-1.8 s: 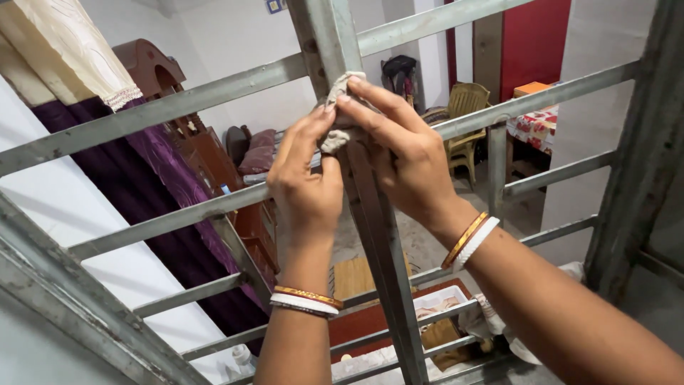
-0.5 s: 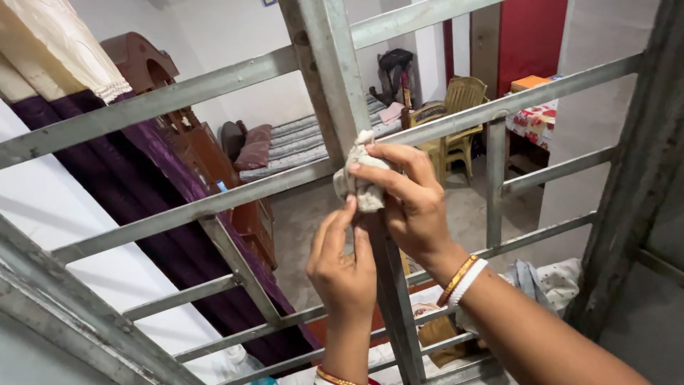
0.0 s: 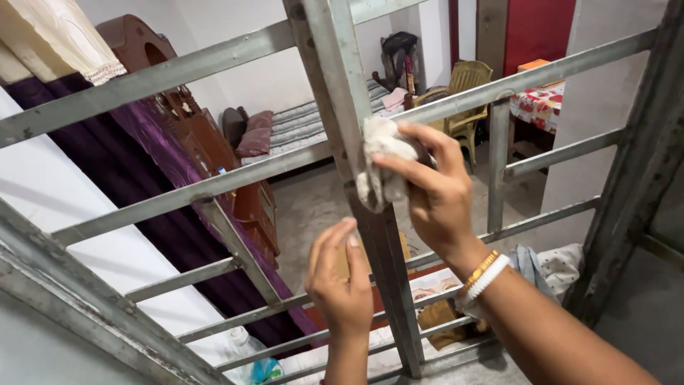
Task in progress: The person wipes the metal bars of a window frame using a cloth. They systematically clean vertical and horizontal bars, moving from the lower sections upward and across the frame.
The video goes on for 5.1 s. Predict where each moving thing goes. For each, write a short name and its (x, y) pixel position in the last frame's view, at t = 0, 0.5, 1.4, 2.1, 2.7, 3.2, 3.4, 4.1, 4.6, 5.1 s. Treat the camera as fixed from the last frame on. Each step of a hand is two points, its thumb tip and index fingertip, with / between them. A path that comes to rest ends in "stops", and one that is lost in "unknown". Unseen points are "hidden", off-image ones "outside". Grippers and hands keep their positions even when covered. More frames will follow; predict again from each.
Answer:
small off-white cleaning cloth: (383, 163) (383, 195) (387, 161) (387, 182) (393, 206) (402, 231) (402, 244) (414, 241) (431, 237) (446, 235)
left hand: (353, 241)/(350, 223) (370, 221)/(341, 196) (377, 217)/(352, 194) (376, 219)/(354, 196) (376, 227)/(362, 209) (384, 250)/(376, 242) (381, 250)/(375, 244) (382, 251)/(373, 243) stops
right hand: (408, 181)/(380, 163) (398, 204)/(382, 179) (391, 193)/(378, 179) (387, 220)/(381, 203) (400, 242)/(389, 226) (404, 263)/(397, 247) (413, 268)/(403, 256) (416, 273)/(409, 259) (424, 269)/(420, 255) (439, 264)/(435, 253)

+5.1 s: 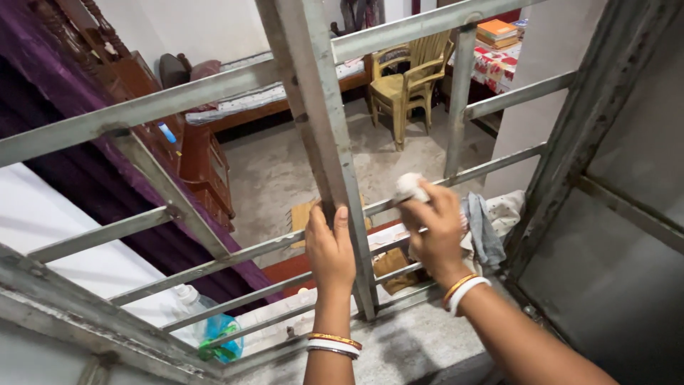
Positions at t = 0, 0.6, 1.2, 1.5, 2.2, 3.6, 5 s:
small off-white cleaning cloth: (409, 189) (409, 192) (416, 192) (444, 187) (478, 157) (460, 163) (473, 63)
left hand: (343, 209)/(331, 200) (377, 231)/(361, 214) (403, 203)/(403, 179) (409, 201)/(407, 188) (411, 202)/(408, 192) (413, 203)/(409, 192) (447, 179)/(447, 163)
right hand: (402, 219)/(398, 208) (413, 217)/(406, 208) (422, 224)/(413, 208) (450, 210)/(444, 199) (478, 177)/(480, 153) (469, 181)/(451, 160) (476, 92)/(468, 64)

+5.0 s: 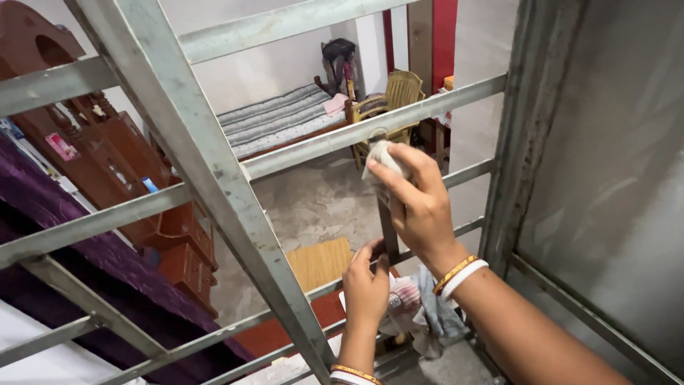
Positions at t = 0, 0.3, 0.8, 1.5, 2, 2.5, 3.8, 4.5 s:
small off-white cleaning cloth: (383, 164) (388, 188) (385, 188) (385, 192) (385, 203) (382, 209) (382, 233) (385, 252)
left hand: (383, 255)/(383, 238) (381, 254)/(380, 237) (382, 254)/(382, 236) (382, 257)/(382, 239) (380, 254)/(380, 236) (380, 244)/(368, 215) (380, 259)/(377, 236) (386, 275)/(386, 252)
right hand: (390, 187)/(376, 166) (400, 199)/(380, 181) (390, 202)/(377, 184) (391, 209)/(378, 191) (395, 218)/(379, 198) (390, 233)/(378, 211) (394, 257)/(388, 235) (402, 274)/(394, 252)

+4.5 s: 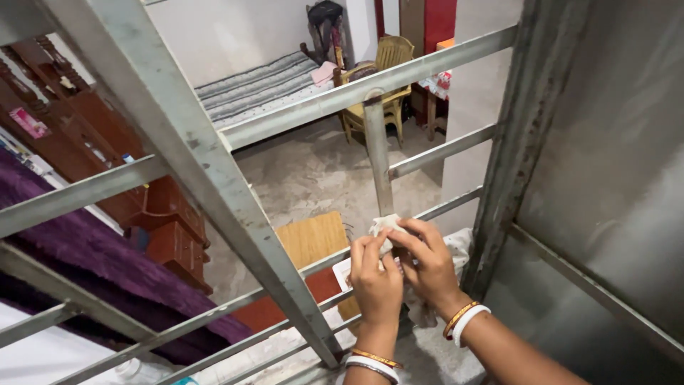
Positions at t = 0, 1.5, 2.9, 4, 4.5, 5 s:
small off-white cleaning cloth: (386, 230) (431, 215) (431, 217) (443, 213) (459, 207) (465, 213)
left hand: (387, 253)/(387, 230) (444, 247)/(431, 219) (392, 234)/(382, 226) stops
right hand: (403, 252)/(395, 230) (435, 238)/(438, 219) (436, 241)/(429, 221) (445, 232)/(443, 207) (459, 227)/(466, 196) (460, 224)/(472, 205)

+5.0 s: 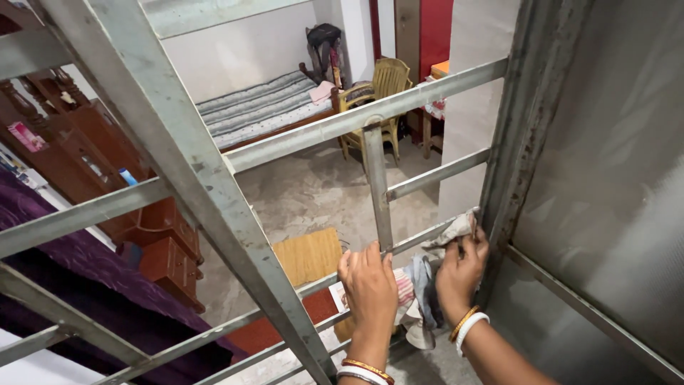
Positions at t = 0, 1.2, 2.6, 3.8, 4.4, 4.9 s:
small off-white cleaning cloth: (457, 231) (441, 189) (452, 178) (434, 187) (458, 184) (455, 186)
left hand: (389, 256)/(378, 245) (379, 227)/(372, 217) (375, 228)/(366, 218) (374, 229)/(368, 222) stops
right hand: (453, 242)/(465, 223) (443, 210)/(447, 176) (457, 205)/(453, 161) (443, 212)/(438, 176) (457, 207)/(458, 168) (453, 208)/(453, 170)

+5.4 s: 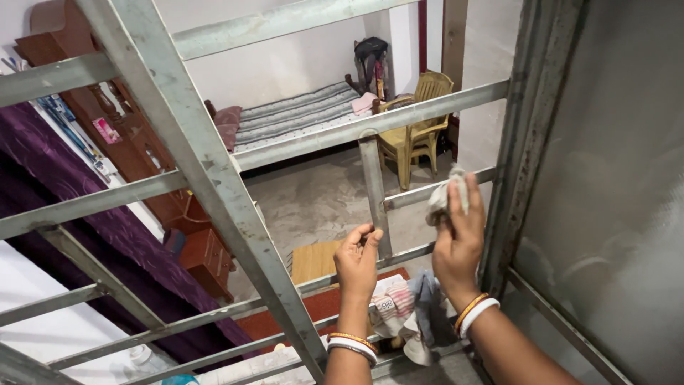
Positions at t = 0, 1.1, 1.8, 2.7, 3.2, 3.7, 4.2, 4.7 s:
small off-white cleaning cloth: (445, 198) (432, 200) (406, 212) (391, 207) (376, 219) stops
left hand: (379, 232)/(375, 225) (380, 233)/(376, 226) (378, 234)/(375, 227) (374, 242)/(378, 231) (371, 248)/(375, 235) (372, 249)/(376, 237) stops
right hand: (443, 221)/(441, 185) (434, 226)/(432, 188) (411, 237)/(401, 200) (392, 234)/(382, 201) (386, 241)/(369, 215) (383, 239)/(365, 212) (381, 243)/(365, 213) (386, 247)/(368, 216)

